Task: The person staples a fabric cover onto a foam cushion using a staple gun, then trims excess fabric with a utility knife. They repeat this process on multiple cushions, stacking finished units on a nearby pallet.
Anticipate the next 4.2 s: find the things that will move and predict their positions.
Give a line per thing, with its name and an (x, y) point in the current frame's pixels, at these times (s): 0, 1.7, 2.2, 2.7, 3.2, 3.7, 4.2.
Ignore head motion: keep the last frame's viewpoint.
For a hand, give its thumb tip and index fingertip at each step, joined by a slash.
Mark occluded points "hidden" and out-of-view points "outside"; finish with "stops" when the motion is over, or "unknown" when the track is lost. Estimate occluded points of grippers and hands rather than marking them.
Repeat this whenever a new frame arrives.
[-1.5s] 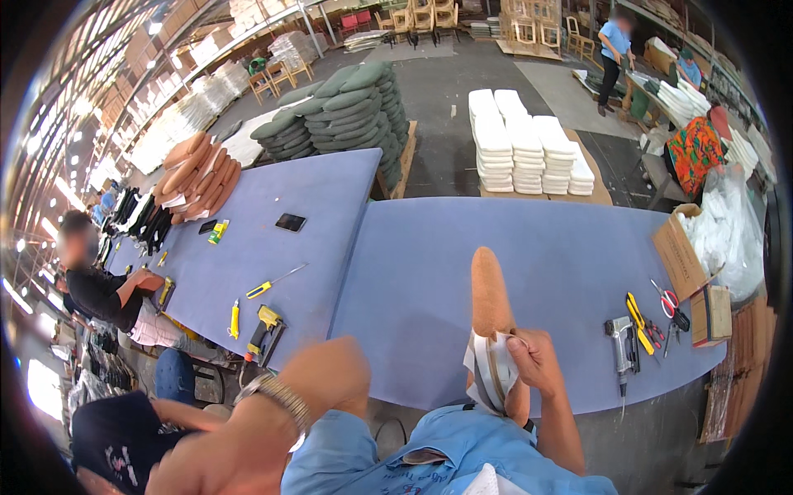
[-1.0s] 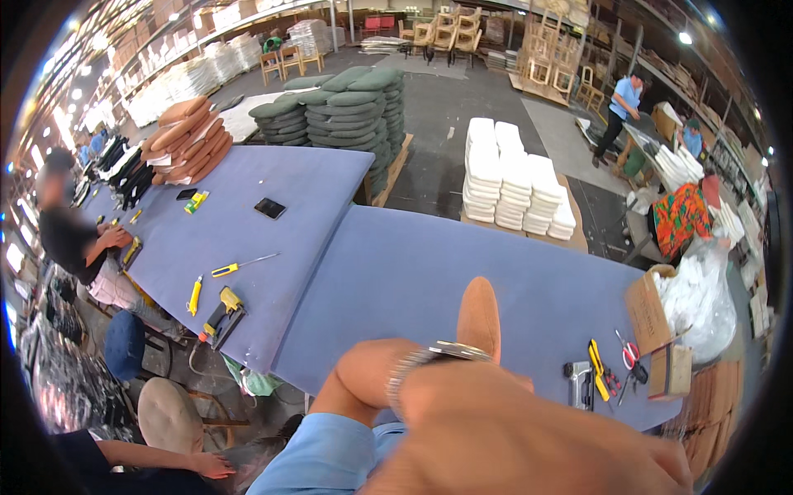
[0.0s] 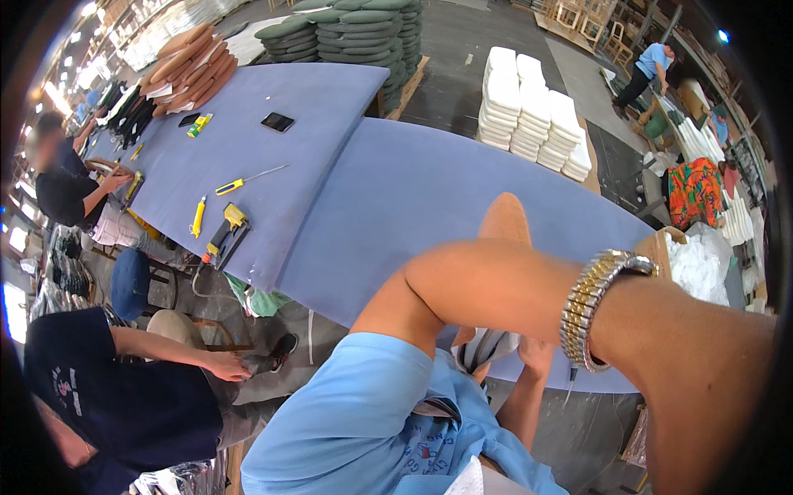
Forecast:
tan fabric-covered seat cushion: (503, 230) (470, 290) (474, 296) (531, 297) (543, 270) (544, 283) (543, 287)
right hand: (527, 307)/(521, 324) (490, 298)/(493, 309) (492, 324)/(502, 331) (568, 301)/(563, 317) (575, 260)/(552, 267) (575, 272)/(551, 280) (572, 283)/(548, 288)

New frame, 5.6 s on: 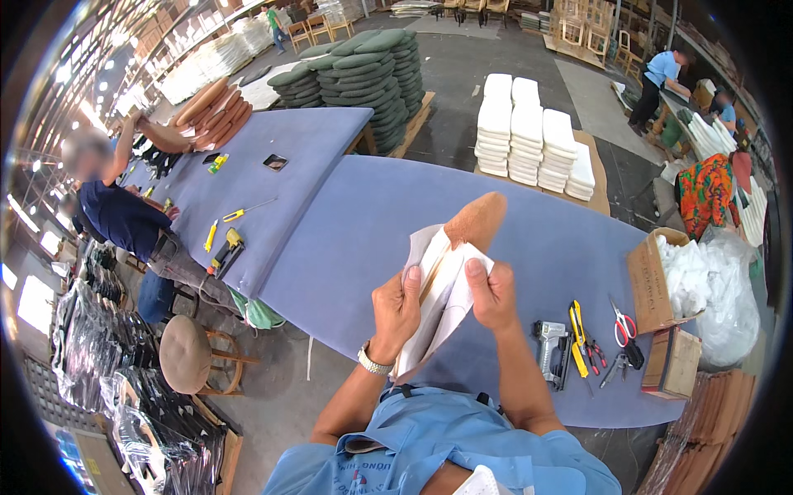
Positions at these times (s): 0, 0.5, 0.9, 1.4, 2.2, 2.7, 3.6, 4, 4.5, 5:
tan fabric-covered seat cushion: (449, 275) (457, 289) (465, 295) (458, 298) (451, 303) (461, 302) (433, 311) (462, 287) (466, 296) (467, 294)
left hand: (415, 269)/(415, 288) (436, 275)/(432, 279) (444, 253)/(450, 244) (468, 257)/(462, 227) (452, 285)/(432, 260) (466, 274)/(455, 285) (372, 292)/(377, 308) (449, 307)/(434, 277) (477, 295)/(457, 261) (441, 257)/(442, 273)
right hand: (467, 261)/(464, 282) (485, 265)/(469, 273) (488, 273)/(476, 293) (465, 287)/(461, 294) (455, 229)/(448, 229) (471, 274)/(467, 245) (521, 210)/(478, 217) (513, 204)/(483, 225) (488, 306)/(474, 272) (474, 297)/(471, 255)

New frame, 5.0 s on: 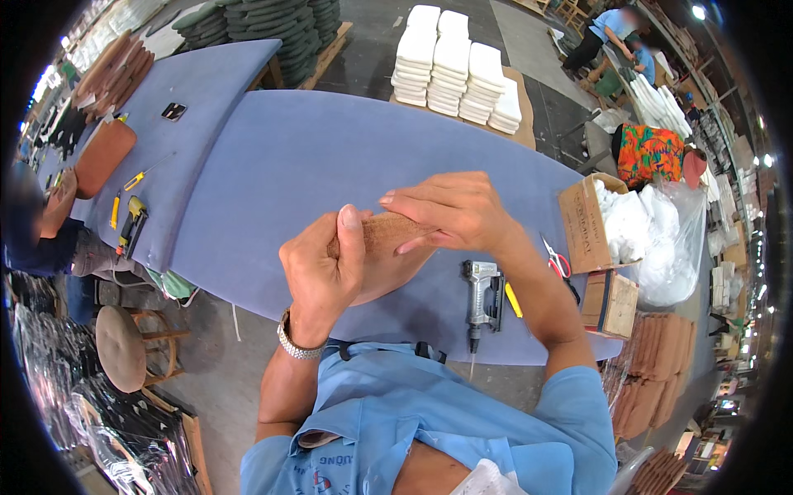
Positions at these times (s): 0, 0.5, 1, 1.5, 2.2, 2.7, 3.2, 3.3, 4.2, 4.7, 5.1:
tan fabric-covered seat cushion: (389, 251) (431, 234) (446, 242) (433, 236) (446, 243) (409, 239) (380, 222) (367, 218) (363, 202) (367, 205) (368, 211)
left hand: (354, 208)/(356, 226) (435, 256)/(410, 219) (447, 272)/(435, 236) (432, 226)/(424, 173) (395, 250)/(393, 256) (385, 194)/(375, 216) (354, 166)/(355, 174) (365, 149)/(366, 138) (371, 144)/(375, 129) (374, 145)/(376, 135) (382, 143)/(382, 139)
right hand: (398, 252)/(391, 202) (460, 216)/(443, 180) (522, 175)/(480, 171) (463, 170)/(455, 146) (422, 273)/(509, 215) (438, 207)/(456, 181) (412, 161)/(406, 169) (398, 154)/(398, 165) (395, 140)/(393, 150) (393, 143)/(397, 152) (400, 145)/(402, 156)

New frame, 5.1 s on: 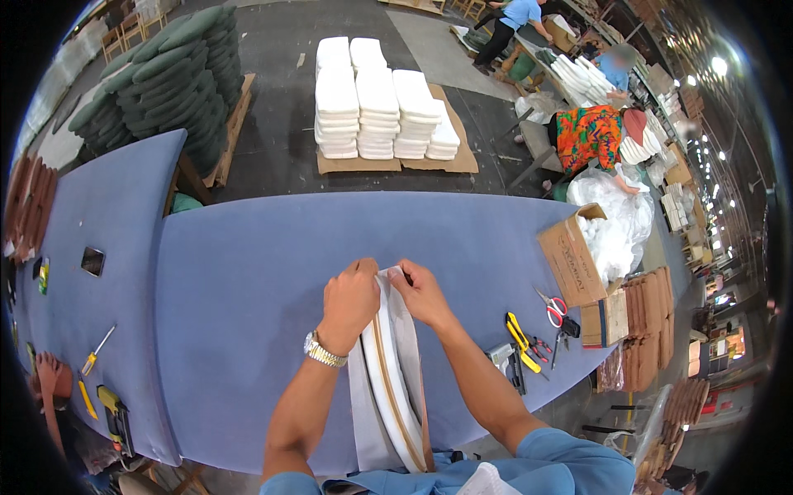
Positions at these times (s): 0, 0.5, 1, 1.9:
tan fabric-covered seat cushion: (388, 369) (385, 368) (386, 370) (402, 362)
left hand: (371, 282)/(369, 276) (365, 278)/(363, 272) (374, 280)/(370, 270) (387, 270)/(387, 257)
right hand: (390, 272)/(393, 281) (387, 273)/(389, 282) (390, 271)/(400, 280) (400, 253)/(401, 268)

